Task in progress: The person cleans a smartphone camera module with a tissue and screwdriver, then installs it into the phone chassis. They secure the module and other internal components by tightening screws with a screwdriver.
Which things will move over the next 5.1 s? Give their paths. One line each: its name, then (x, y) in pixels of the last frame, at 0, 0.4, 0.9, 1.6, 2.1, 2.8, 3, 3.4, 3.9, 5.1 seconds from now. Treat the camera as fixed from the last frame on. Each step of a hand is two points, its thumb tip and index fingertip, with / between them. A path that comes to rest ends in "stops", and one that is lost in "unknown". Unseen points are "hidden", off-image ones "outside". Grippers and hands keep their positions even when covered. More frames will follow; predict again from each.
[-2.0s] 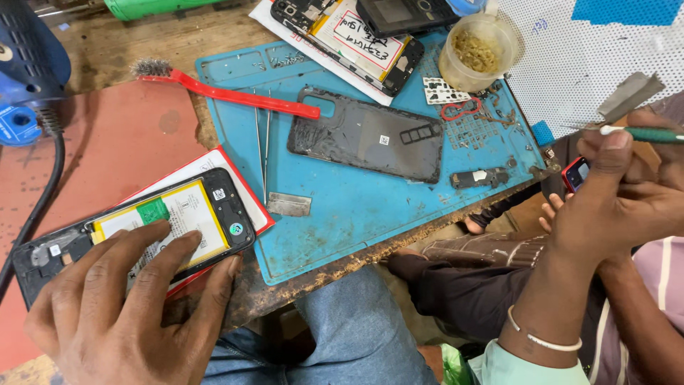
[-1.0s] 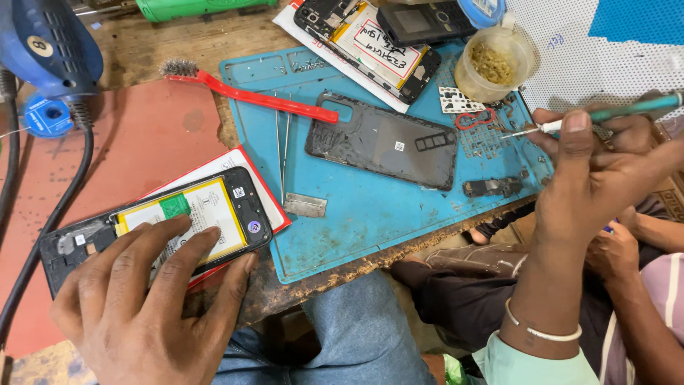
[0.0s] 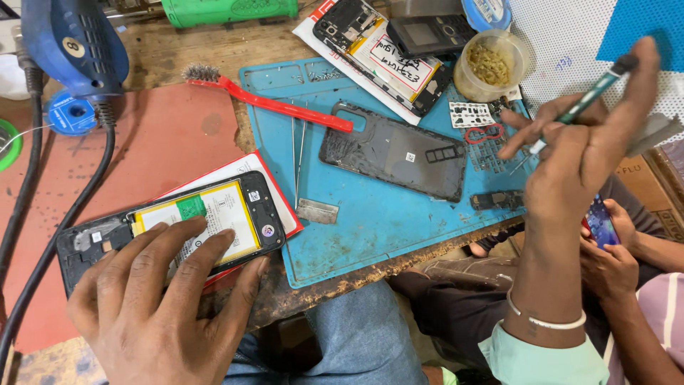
green precision screwdriver: (574, 111) (539, 115) (602, 115) (554, 118) (562, 122) (305, 206) (290, 217) (300, 223) (314, 235) (490, 87)
small white patterned plate: (471, 114) (486, 127) (511, 117) (508, 110) stops
red camera frame gasket: (484, 134) (492, 149) (523, 152) (502, 164) (502, 164) hidden hidden hidden hidden hidden
left hand: (252, 264)/(219, 236) (250, 267)/(216, 236) (250, 269)/(216, 237) (254, 266)/(221, 238) (254, 267)/(221, 237) (237, 311)/(190, 293) (231, 315)/(194, 300) (226, 323)/(202, 308) (230, 316)/(206, 305) (270, 44)/(275, 40)
right hand: (559, 139)/(630, 76) (545, 138)/(582, 67) (593, 140)/(636, 83) (535, 140)/(584, 98) (550, 130)/(599, 92) (303, 203)/(307, 176) (287, 219)/(296, 186) (293, 220)/(309, 181) (295, 244)/(339, 186) (484, 102)/(463, 110)

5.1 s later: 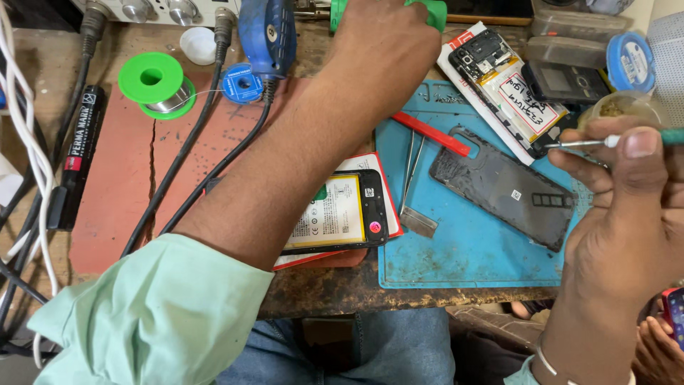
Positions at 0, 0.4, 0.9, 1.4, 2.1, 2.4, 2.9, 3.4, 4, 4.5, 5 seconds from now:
green precision screwdriver: (647, 138) (558, 9) (496, 19) (494, 36) (497, 33) (507, 30) (493, 37) (469, 83) (489, 92) (483, 103) (458, 109)
left hand: (412, 52)/(417, 49) (340, 103)/(323, 97) (316, 293)/(288, 262) (315, 298)/(289, 267) (309, 297)/(285, 266) (307, 296)/(283, 264) (342, 215)/(326, 193) (408, 179)/(394, 150) (404, 176)/(392, 156) (406, 177)/(386, 159) (342, 271)/(331, 271)
right hand: (636, 151)/(604, 154) (545, 19)/outside (485, 20)/(491, 6) (481, 43)/(493, 21) (487, 34)/(496, 11) (492, 35)/(509, 3) (495, 39)/(489, 24) (476, 100)/(454, 57) (478, 116)/(486, 66) (467, 117)/(491, 67) (433, 137)/(547, 22)

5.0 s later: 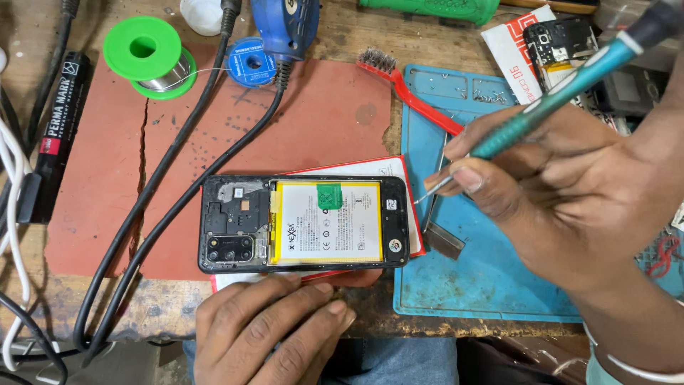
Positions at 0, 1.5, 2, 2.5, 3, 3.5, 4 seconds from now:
green precision screwdriver: (518, 125) (461, 125) (432, 153) (428, 163) (431, 157) (425, 154) (418, 145)
left hand: (356, 302)/(344, 306) (346, 341)/(311, 341) (348, 336)/(310, 342) (339, 353)/(326, 334) (330, 347)/(331, 328) (330, 322)/(331, 313) (339, 307)/(336, 297)
right hand: (482, 157)/(660, 21) (440, 166)/(561, 53) (410, 185)/(487, 91) (422, 180)/(423, 153) (425, 178)/(452, 142) (422, 173)/(483, 83) (424, 164)/(488, 94)

